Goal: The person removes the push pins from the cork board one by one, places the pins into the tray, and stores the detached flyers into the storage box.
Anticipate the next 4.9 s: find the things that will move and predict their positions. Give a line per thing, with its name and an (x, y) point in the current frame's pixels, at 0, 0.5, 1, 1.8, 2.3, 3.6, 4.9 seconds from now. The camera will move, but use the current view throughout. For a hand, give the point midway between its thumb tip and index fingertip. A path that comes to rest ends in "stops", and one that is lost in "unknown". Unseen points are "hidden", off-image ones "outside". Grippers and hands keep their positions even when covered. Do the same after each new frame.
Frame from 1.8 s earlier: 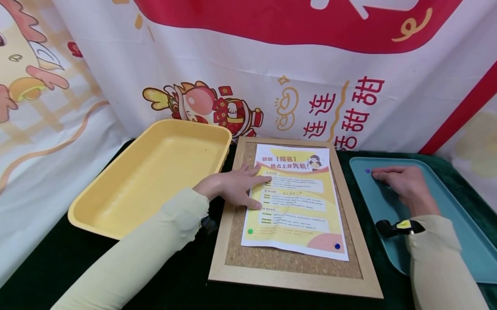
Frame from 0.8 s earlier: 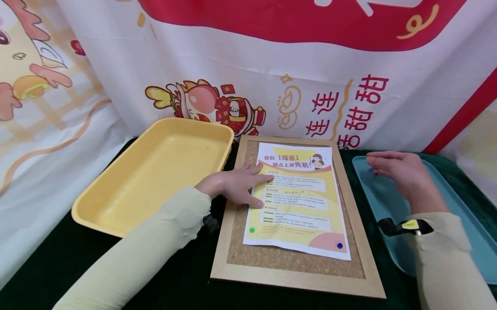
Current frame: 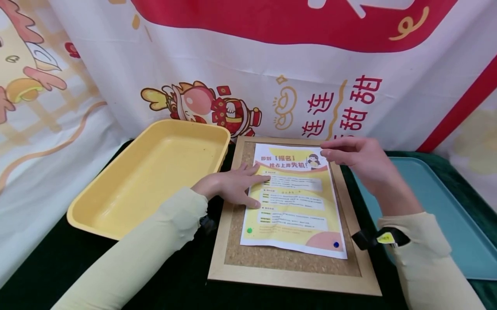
right hand: (316, 146) (295, 158) (275, 176) (255, 205) (251, 219) (248, 232) (248, 232)

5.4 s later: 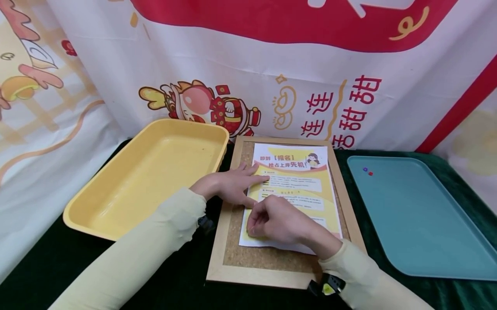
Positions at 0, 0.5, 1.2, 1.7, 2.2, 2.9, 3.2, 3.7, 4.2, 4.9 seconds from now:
green push pin: hidden hidden hidden (264, 206) (276, 194) (294, 180) (298, 177) (312, 167) (324, 162) (344, 156)
right hand: (247, 232) (249, 227) (256, 215) (263, 206) (272, 193) (288, 180) (292, 175) (306, 165) (318, 159) (338, 150)

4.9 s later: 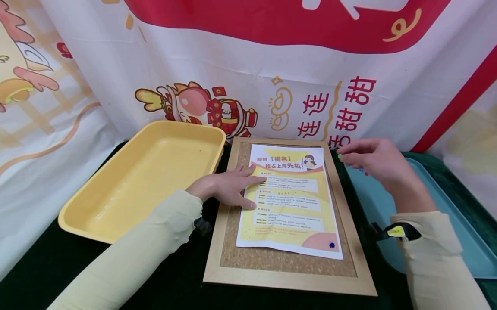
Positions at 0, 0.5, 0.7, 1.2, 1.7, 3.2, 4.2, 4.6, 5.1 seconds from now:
green push pin: (340, 156) (349, 157) (350, 157) (352, 158) (355, 159) hidden (369, 180) stops
right hand: (333, 151) (342, 150) (343, 151) (346, 152) (350, 154) (366, 172) (367, 174) (368, 175) (363, 178)

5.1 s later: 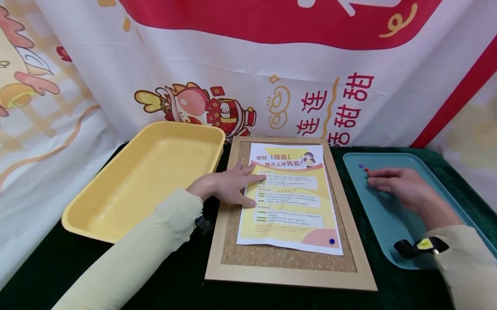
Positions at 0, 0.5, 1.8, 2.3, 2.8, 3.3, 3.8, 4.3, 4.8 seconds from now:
right hand: (362, 174) (346, 185) (328, 219) (324, 230) (324, 236) (325, 240) stops

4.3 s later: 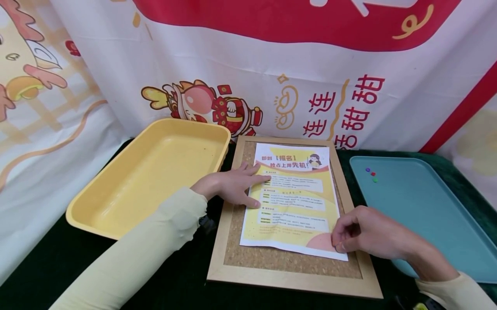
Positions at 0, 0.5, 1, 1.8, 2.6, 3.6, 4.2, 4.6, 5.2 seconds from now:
blue push pin: hidden hidden hidden (340, 215) (353, 200) hidden hidden hidden hidden
right hand: (330, 245) (333, 245) (331, 238) (332, 212) (345, 195) (352, 188) (359, 178) (362, 173) (372, 170)

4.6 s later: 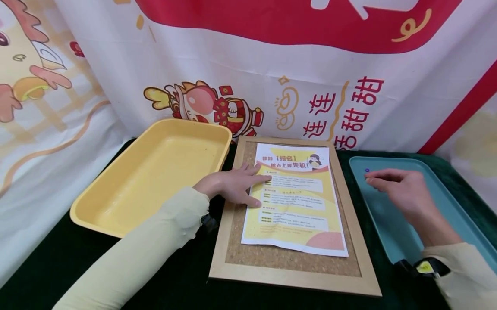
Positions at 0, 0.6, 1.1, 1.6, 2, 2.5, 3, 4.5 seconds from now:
right hand: (361, 173) (371, 170) (376, 171) (376, 175) (376, 177) (376, 180) (375, 182) (327, 153)

